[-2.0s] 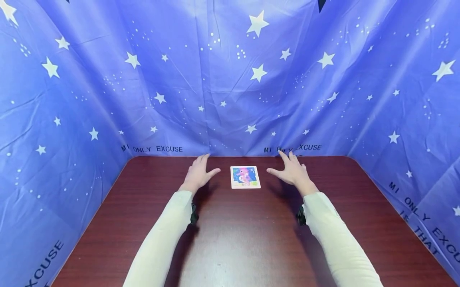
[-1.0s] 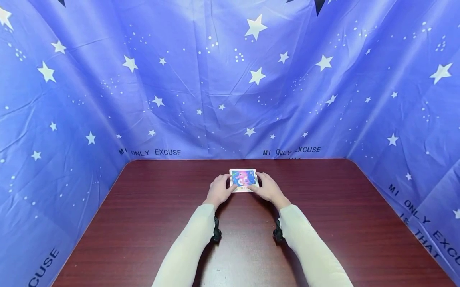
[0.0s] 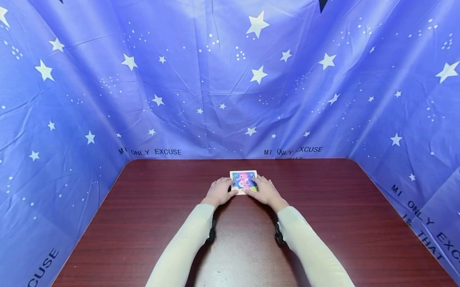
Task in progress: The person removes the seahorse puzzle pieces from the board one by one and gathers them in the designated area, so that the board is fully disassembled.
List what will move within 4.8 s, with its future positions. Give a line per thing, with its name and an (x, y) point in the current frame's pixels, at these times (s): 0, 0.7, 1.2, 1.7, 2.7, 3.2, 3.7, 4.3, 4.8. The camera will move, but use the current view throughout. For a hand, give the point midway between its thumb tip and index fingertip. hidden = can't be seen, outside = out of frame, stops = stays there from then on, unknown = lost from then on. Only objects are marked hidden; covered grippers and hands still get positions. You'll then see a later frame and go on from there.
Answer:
square seahorse puzzle board: (244, 183) (246, 190) (247, 196) (247, 199) stops
blue corner puzzle piece: (251, 175) (253, 183) (254, 187) (254, 190) stops
pink seahorse head puzzle piece: (244, 176) (245, 184) (246, 188) (246, 192) stops
left hand: (239, 187) (240, 198) (241, 203) (240, 206) stops
right hand: (252, 184) (255, 194) (256, 200) (256, 204) (259, 202) (261, 196) stops

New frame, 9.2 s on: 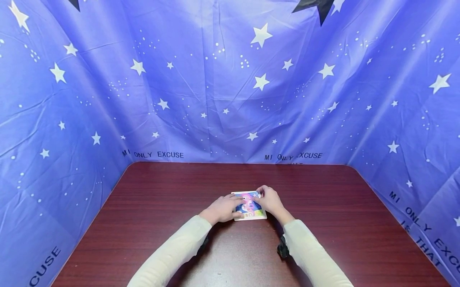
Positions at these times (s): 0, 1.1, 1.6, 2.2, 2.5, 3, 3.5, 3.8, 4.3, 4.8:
blue corner puzzle piece: (257, 195) (256, 195) (257, 195) (256, 194) (255, 195) (256, 194) (257, 193) (260, 193) (264, 192) (272, 193)
right hand: (259, 197) (259, 197) (259, 197) (260, 197) (261, 196) (260, 196) (263, 194) (266, 193) (271, 192) (280, 191)

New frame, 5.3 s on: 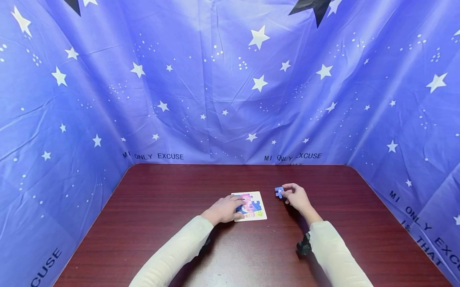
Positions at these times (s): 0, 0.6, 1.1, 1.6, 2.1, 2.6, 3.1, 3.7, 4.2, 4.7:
blue corner puzzle piece: (280, 191) (289, 190) (296, 191) (301, 193) (303, 194) stops
right hand: (287, 191) (296, 190) (304, 190) (310, 192) (312, 193) stops

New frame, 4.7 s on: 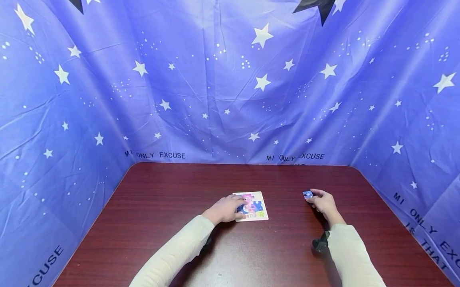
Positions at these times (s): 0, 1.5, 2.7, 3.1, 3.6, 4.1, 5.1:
right hand: (314, 196) (314, 196) (314, 197) (314, 197) (312, 193) (305, 193) (279, 195)

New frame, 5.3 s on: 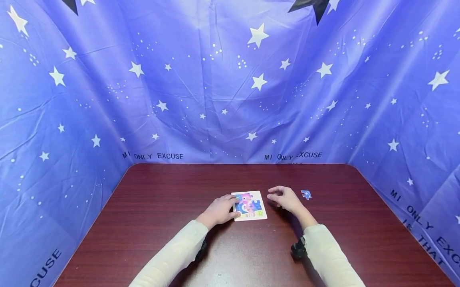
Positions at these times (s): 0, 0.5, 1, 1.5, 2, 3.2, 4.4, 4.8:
right hand: (273, 195) (264, 197) (259, 197) (256, 198) (254, 198) (253, 199) (257, 197) (262, 197)

